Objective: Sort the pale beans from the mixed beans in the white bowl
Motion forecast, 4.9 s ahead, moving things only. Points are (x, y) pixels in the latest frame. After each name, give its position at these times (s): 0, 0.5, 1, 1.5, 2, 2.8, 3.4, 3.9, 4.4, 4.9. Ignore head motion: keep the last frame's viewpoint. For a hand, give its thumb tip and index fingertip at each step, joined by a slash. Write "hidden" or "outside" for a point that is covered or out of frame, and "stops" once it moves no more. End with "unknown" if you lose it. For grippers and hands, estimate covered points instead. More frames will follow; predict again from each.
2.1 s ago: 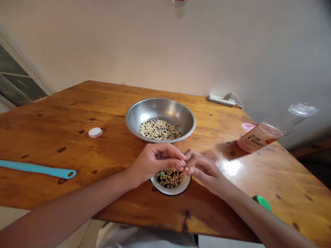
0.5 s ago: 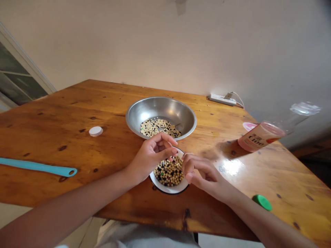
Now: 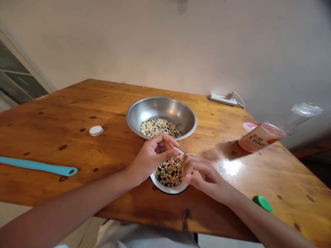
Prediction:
left hand: (183, 151)/(176, 147) (185, 155)/(177, 148) (185, 158)/(181, 153) (183, 153)/(178, 155) (179, 147)/(179, 148) (185, 159)/(181, 154) (181, 158)/(178, 142) (180, 157)/(179, 143) (180, 158)/(180, 146) (177, 159)/(184, 151)
right hand: (186, 175)/(189, 186) (184, 173)/(188, 185) (177, 177)/(180, 183) (179, 172)/(181, 179) (183, 168)/(184, 176) (184, 168)/(184, 175) (191, 170)/(195, 181) (191, 167)/(194, 179) (190, 166)/(195, 179) (187, 163)/(192, 177)

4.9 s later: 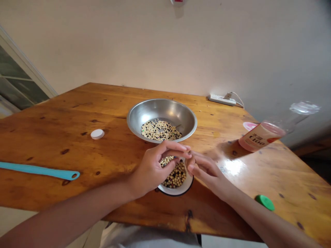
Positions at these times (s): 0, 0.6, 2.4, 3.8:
right hand: (189, 164)/(194, 178) (187, 165)/(183, 168) (188, 158)/(185, 164) (266, 113)/(293, 110)

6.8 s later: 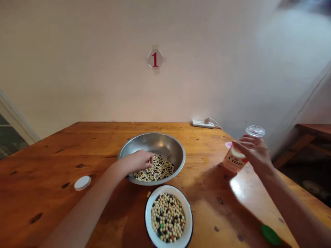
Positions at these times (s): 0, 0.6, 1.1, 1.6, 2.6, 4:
left hand: (150, 166)/(151, 168) (154, 164)/(155, 165) (155, 165)/(155, 167) (152, 164)/(152, 165) (174, 170)/(171, 164) (172, 168)/(169, 167)

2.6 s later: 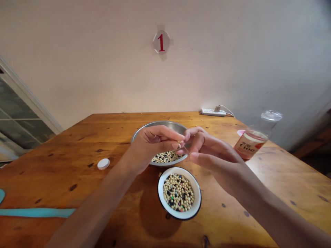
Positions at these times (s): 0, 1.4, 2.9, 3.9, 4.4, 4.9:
black bean: hidden hidden hidden hidden (173, 143) (185, 151)
left hand: (184, 145)/(182, 139) (182, 144)/(180, 144) (173, 144)/(172, 143) (155, 160)/(156, 161) (175, 143)/(173, 144) (186, 154)/(182, 150)
right hand: (187, 155)/(194, 163) (180, 149)/(184, 154) (185, 157)/(178, 162) (190, 158)/(184, 160) (191, 162)/(189, 169) (198, 165)/(197, 172)

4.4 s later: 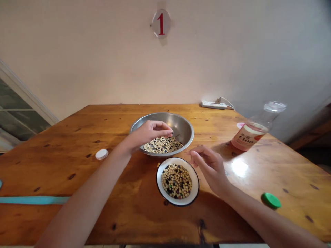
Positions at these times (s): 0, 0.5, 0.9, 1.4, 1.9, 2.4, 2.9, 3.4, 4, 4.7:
black bean: (172, 134) (184, 142) (185, 146) (185, 146) (186, 146) (186, 146) (188, 151) hidden hidden hidden
left hand: (174, 133)/(172, 135) (185, 145)/(181, 141) (186, 148)/(182, 145) (186, 148)/(182, 145) (187, 149)/(186, 145) (186, 149)/(188, 145) (187, 154)/(189, 151) (186, 157)/(187, 158) (177, 143)/(177, 146) (170, 205)/(181, 211)
right hand: (190, 153)/(188, 159) (197, 155)/(196, 163) (197, 154)/(194, 160) (196, 155)/(194, 161) (196, 155)/(194, 161) (198, 155)/(194, 161) (194, 155)/(193, 162) (186, 157)/(185, 161) (170, 181)/(171, 182) (184, 207)/(173, 198)

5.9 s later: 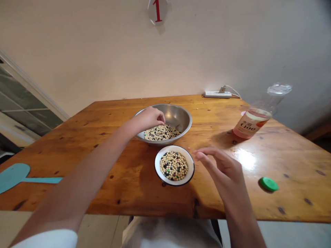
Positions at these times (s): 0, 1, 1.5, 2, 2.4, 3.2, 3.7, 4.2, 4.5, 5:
left hand: (162, 128)/(163, 129) (169, 171)/(160, 167) (168, 173)/(161, 169) (168, 171)/(161, 167) (168, 171)/(162, 168) (167, 173)/(179, 166) (154, 158)/(154, 152) (164, 165)/(170, 157) (160, 130)/(161, 128) (159, 142)/(163, 140)
right hand: (195, 153)/(194, 157) (176, 179)/(176, 193) (178, 177)/(179, 194) (177, 177)/(177, 193) (177, 176)/(177, 192) (174, 171)/(174, 169) (183, 159)/(179, 154) (179, 162)/(174, 165) (185, 157)/(180, 159) (182, 157)/(178, 159)

